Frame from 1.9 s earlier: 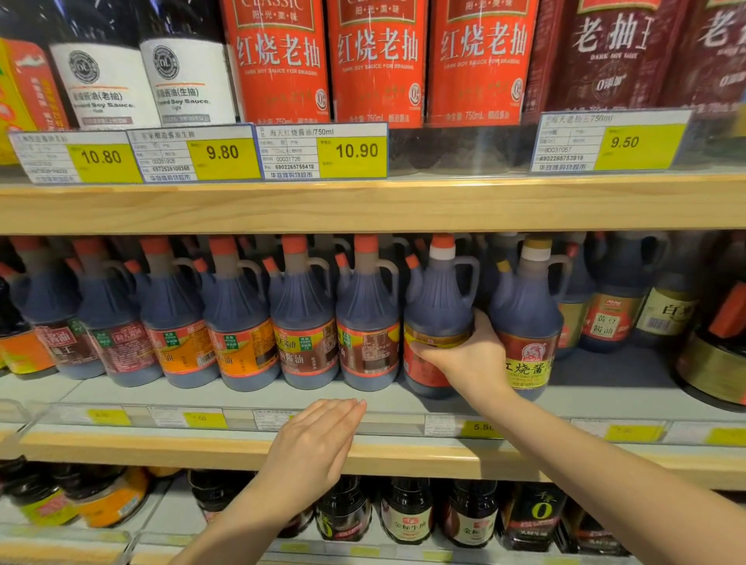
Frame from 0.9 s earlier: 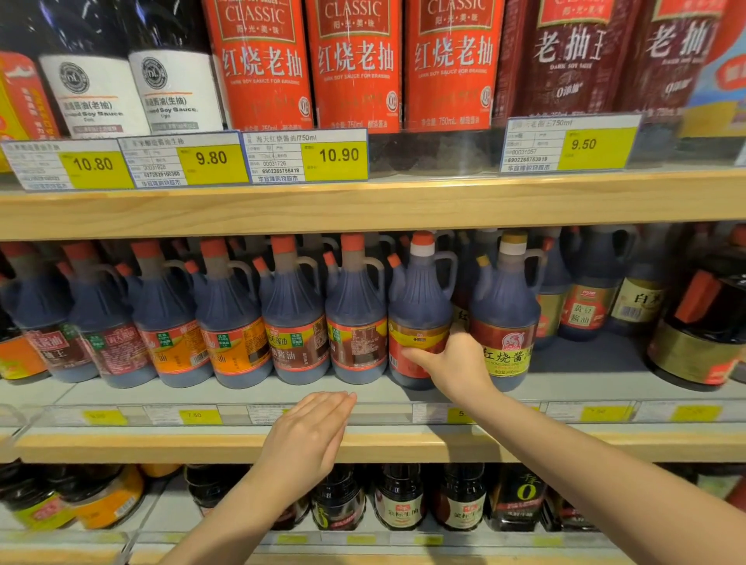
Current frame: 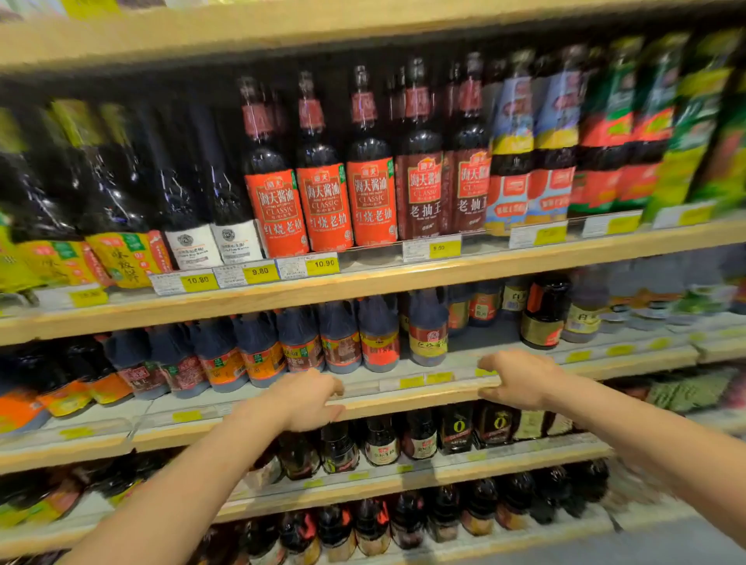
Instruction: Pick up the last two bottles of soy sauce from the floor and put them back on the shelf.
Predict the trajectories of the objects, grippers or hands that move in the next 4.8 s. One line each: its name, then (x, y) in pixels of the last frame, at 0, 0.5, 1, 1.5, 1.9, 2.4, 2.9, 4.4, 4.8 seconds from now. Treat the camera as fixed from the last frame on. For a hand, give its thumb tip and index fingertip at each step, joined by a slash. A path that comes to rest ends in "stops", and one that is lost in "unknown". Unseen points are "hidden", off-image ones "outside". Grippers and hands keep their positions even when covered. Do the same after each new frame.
left hand: (344, 403)/(344, 384) (522, 451)/(515, 424) outside outside outside outside outside outside outside
right hand: (474, 386)/(474, 354) outside unknown

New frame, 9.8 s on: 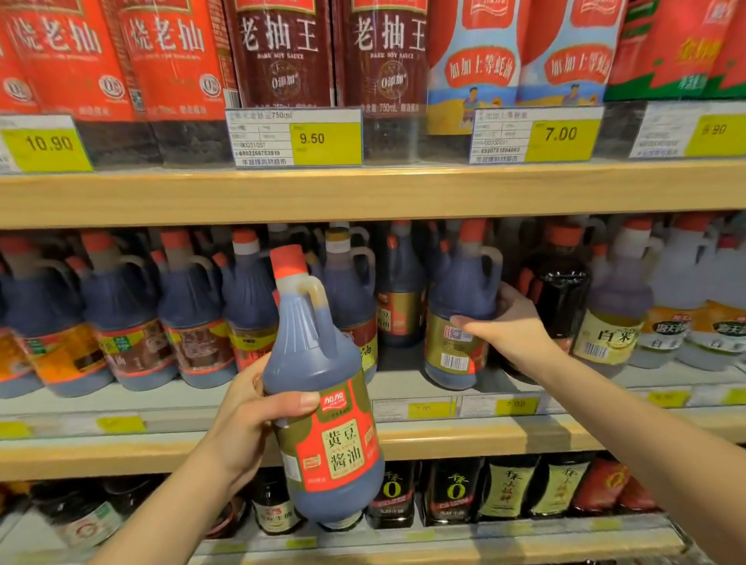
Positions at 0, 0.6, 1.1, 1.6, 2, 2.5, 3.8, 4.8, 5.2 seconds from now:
red-capped soy sauce jug with gold and red label: (460, 312) (460, 310) (469, 308) (470, 307) (471, 308) (479, 304) stops
red-capped soy sauce jug with gold and red label: (321, 396) (319, 387) (331, 401) (342, 390) (343, 384) (363, 372) (430, 327) (409, 312) (411, 312)
left hand: (321, 432)/(328, 366) (330, 410)/(327, 355) (327, 420)/(337, 366) (337, 408)/(346, 356) (342, 398)/(347, 350) (373, 383)/(352, 345) (384, 332)/(393, 344) (362, 334)/(315, 319) (363, 336)/(318, 320)
right hand: (451, 323)/(468, 290) (424, 319)/(494, 299) (443, 311)/(506, 287) (453, 325)/(494, 290) (465, 319)/(496, 280) (397, 375)/(396, 339) (390, 314)/(434, 318) (375, 328)/(434, 295) (371, 343)/(430, 303)

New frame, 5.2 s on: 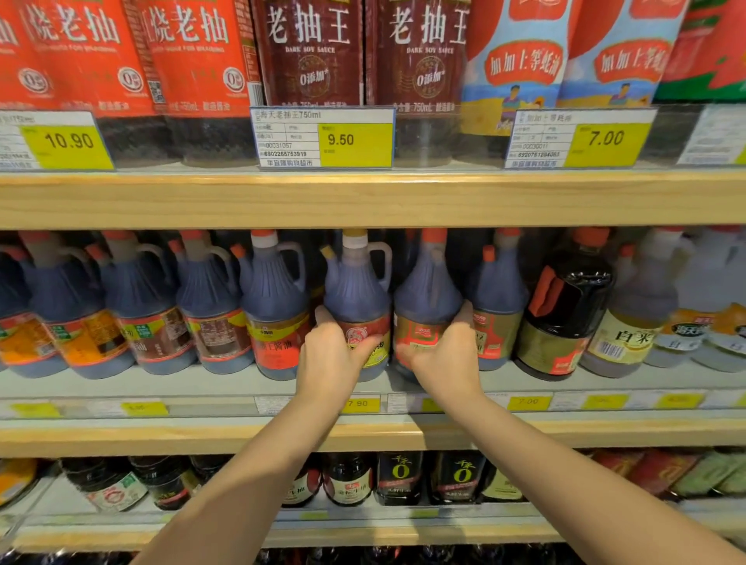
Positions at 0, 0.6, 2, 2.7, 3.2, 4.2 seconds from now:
right hand: (387, 338)/(447, 299) (397, 346)/(450, 335) (409, 330)/(456, 298) (406, 332)/(455, 294) (404, 335)/(445, 317) (408, 345)/(437, 322)

